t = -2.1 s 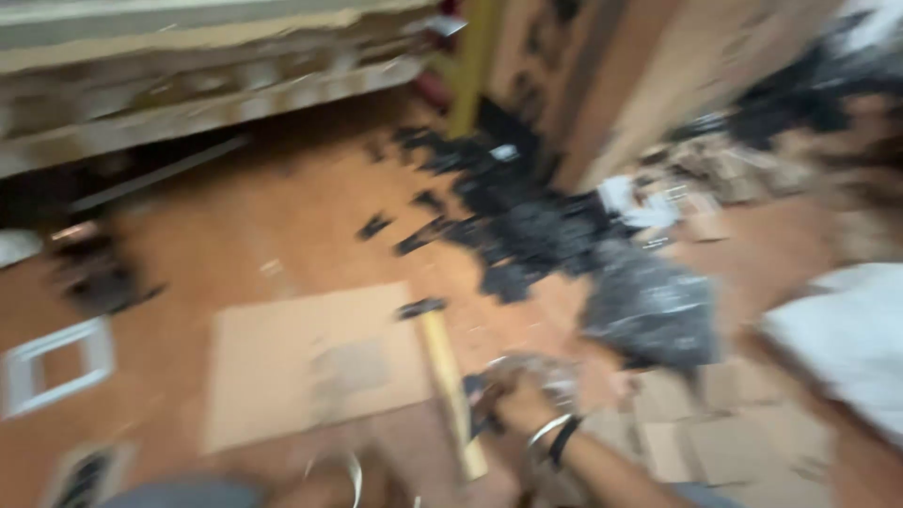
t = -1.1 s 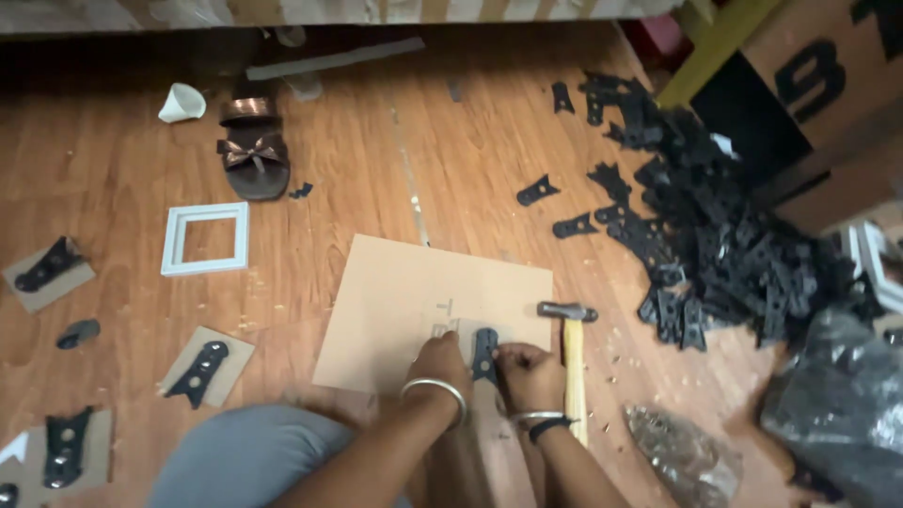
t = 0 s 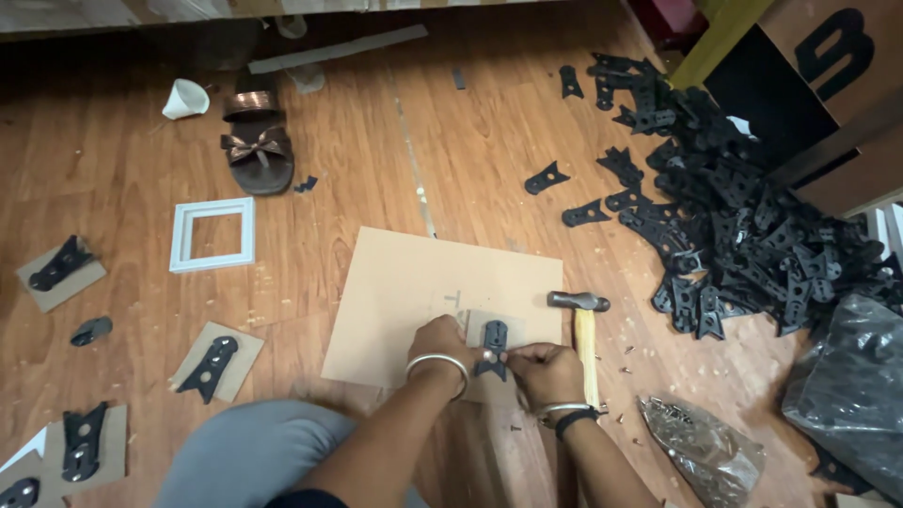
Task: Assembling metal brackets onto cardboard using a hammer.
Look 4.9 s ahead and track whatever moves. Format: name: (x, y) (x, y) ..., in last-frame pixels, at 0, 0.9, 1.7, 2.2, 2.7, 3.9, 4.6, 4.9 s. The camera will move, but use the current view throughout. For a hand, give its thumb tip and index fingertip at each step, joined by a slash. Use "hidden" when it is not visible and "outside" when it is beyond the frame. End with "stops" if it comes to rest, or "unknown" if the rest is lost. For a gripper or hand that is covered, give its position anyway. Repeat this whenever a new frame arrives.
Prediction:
right hand: (506, 356)/(511, 361) (513, 359)/(512, 360) (516, 359)/(515, 365) (515, 359)/(516, 364) (516, 361)/(517, 366) (515, 360)/(515, 366) (514, 359)/(516, 365) (520, 383)/(528, 391)

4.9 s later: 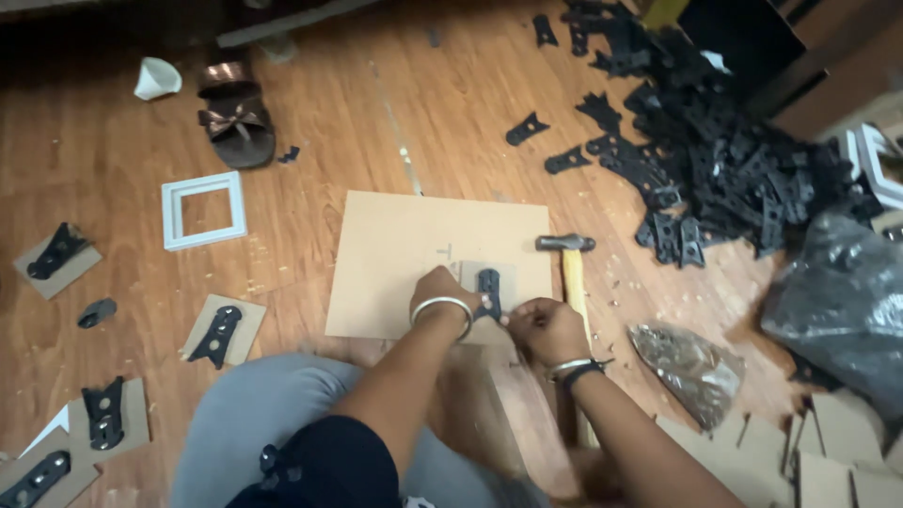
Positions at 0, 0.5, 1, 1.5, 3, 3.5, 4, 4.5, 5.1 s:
wooden-handled hammer: (577, 305) (577, 305) (577, 305) (577, 305) (577, 305) (577, 305) (577, 305) (606, 289) (558, 301)
right hand: (509, 320)/(517, 327) (511, 362)/(516, 366) (509, 364)/(519, 366) (508, 270)/(504, 270) (486, 267)/(494, 266) (489, 272)/(491, 273) (516, 263)/(521, 258) (601, 315)/(596, 312) (586, 346)/(589, 314)

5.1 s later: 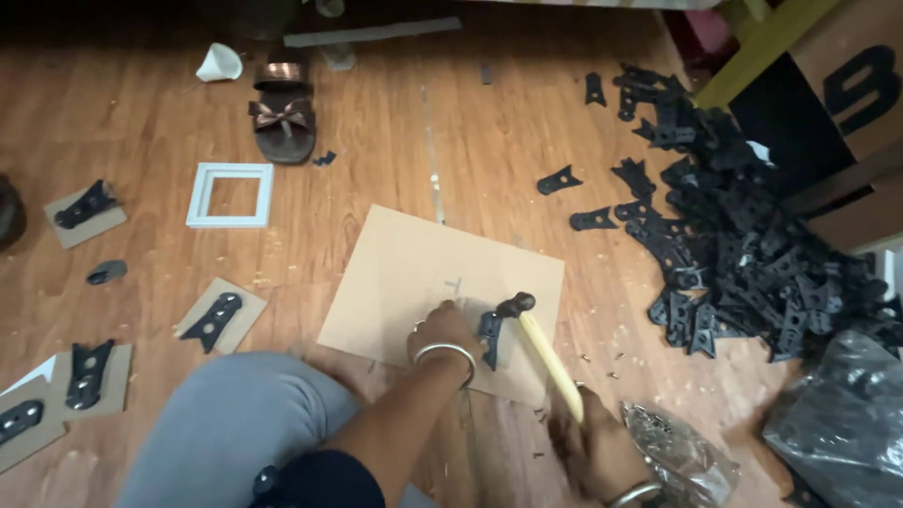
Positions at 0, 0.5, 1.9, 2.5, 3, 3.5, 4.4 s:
wooden-handled hammer: (553, 367) (540, 351) (607, 338) (607, 338) (607, 338) (597, 317) (568, 380)
left hand: (482, 344)/(450, 315) (480, 338)/(450, 311) (491, 353)/(452, 321) (490, 356)/(458, 326) (465, 323)/(457, 315) (464, 329)/(456, 319) (476, 352)/(449, 315)
right hand: (572, 419)/(582, 387) (555, 404)/(570, 374) (558, 434)/(558, 423) (516, 335)/(516, 338) (503, 331)/(505, 338) (586, 327)/(622, 327) (576, 430)/(598, 410)

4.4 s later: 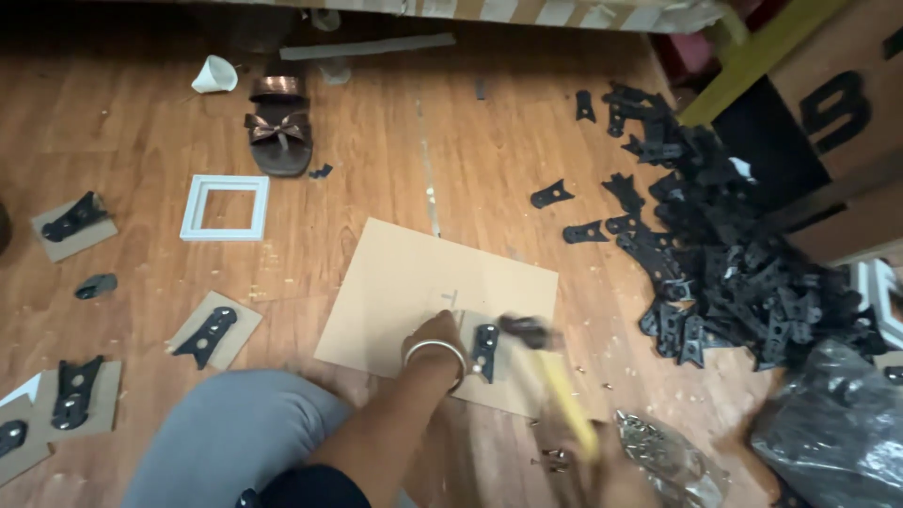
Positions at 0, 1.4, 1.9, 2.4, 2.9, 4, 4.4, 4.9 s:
wooden-handled hammer: (562, 392) hidden (540, 385) (523, 390) (525, 393) (569, 389) (777, 378) (586, 379)
small cardboard square: (484, 346) (482, 334) (486, 338) (491, 347) (486, 343) (480, 341) (482, 317) (502, 302)
left hand: (471, 366)/(444, 329) (469, 359)/(436, 310) (474, 367)/(438, 309) (483, 371)/(445, 311) (473, 357)/(457, 311) (479, 357)/(446, 303) (492, 363)/(469, 291) (488, 324)/(468, 285)

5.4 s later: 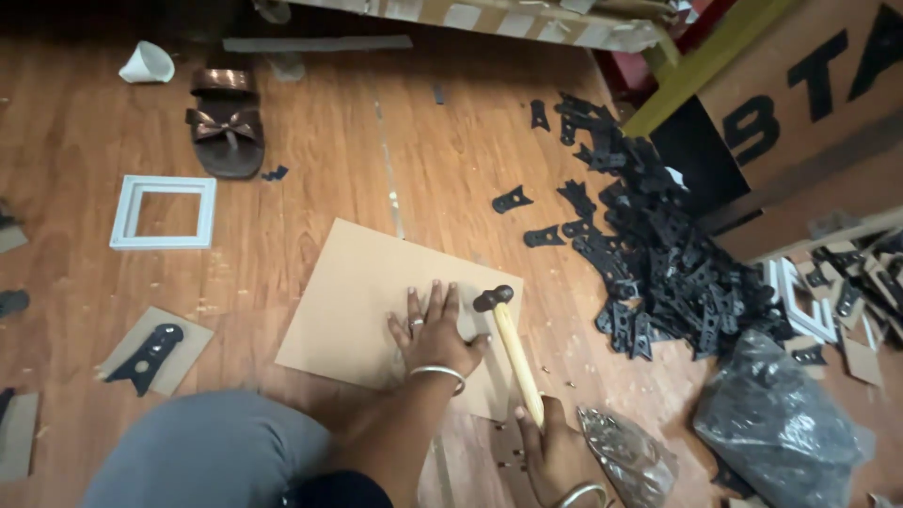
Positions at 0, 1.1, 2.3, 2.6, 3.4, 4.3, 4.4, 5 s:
wooden-handled hammer: (518, 361) (597, 344) (577, 364) (571, 382) stops
black bracket: hidden hidden hidden (574, 393) outside outside hidden hidden
small cardboard square: (473, 322) (479, 318) (465, 338) (570, 396) outside outside hidden hidden
left hand: (485, 342)/(448, 286) (487, 359)/(458, 286) (469, 352)/(457, 303) (575, 411)/(570, 394) outside outside unknown
right hand: (525, 414)/(541, 405) (570, 400)/(581, 394) (571, 364)/(584, 373) (602, 439)/(620, 369) outside (643, 458)/(623, 432) (708, 453)/(726, 443) (727, 470)/(759, 477)

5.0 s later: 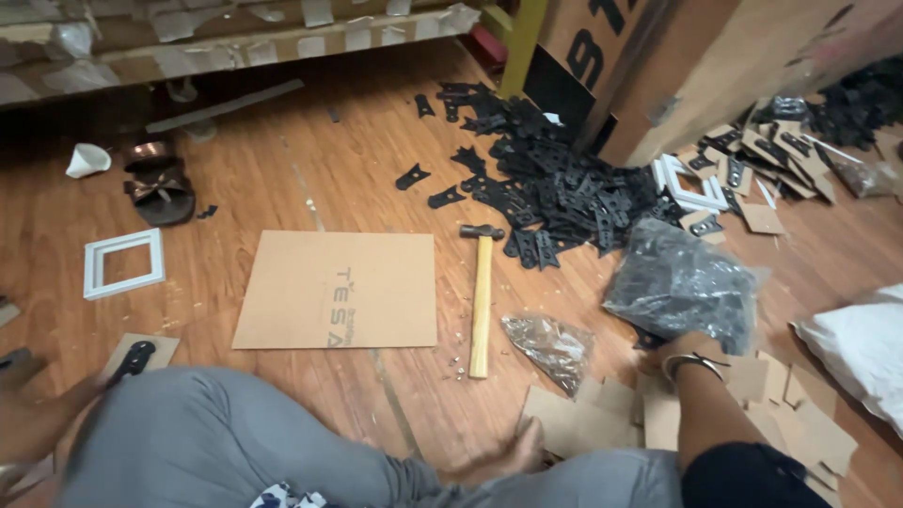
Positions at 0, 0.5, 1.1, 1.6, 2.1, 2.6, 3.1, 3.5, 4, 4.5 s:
small cardboard square: hidden hidden (359, 334) (365, 335) (385, 310) (390, 310) (392, 310) (391, 308) (393, 312) (395, 315)
black bracket: hidden hidden hidden (540, 255) (392, 317) (384, 309) (387, 313) (386, 313) (391, 320) (392, 320)
left hand: (131, 359)/(72, 347) (344, 314)/(326, 307) (338, 328)/(322, 314) (342, 326)/(345, 304) (356, 306)/(361, 300) (373, 318)/(368, 291) (382, 294)/(362, 290) (381, 309)/(363, 291) (386, 315)/(365, 291) (375, 314)/(366, 292)
right hand: (659, 343)/(692, 342) (480, 316)/(480, 306) (516, 290)/(520, 283) (528, 269)/(553, 273) (384, 330)/(405, 324) (377, 324)/(396, 318) (373, 326)/(397, 324) (373, 326)/(394, 325) (405, 336)/(414, 342) (402, 334)/(411, 343)

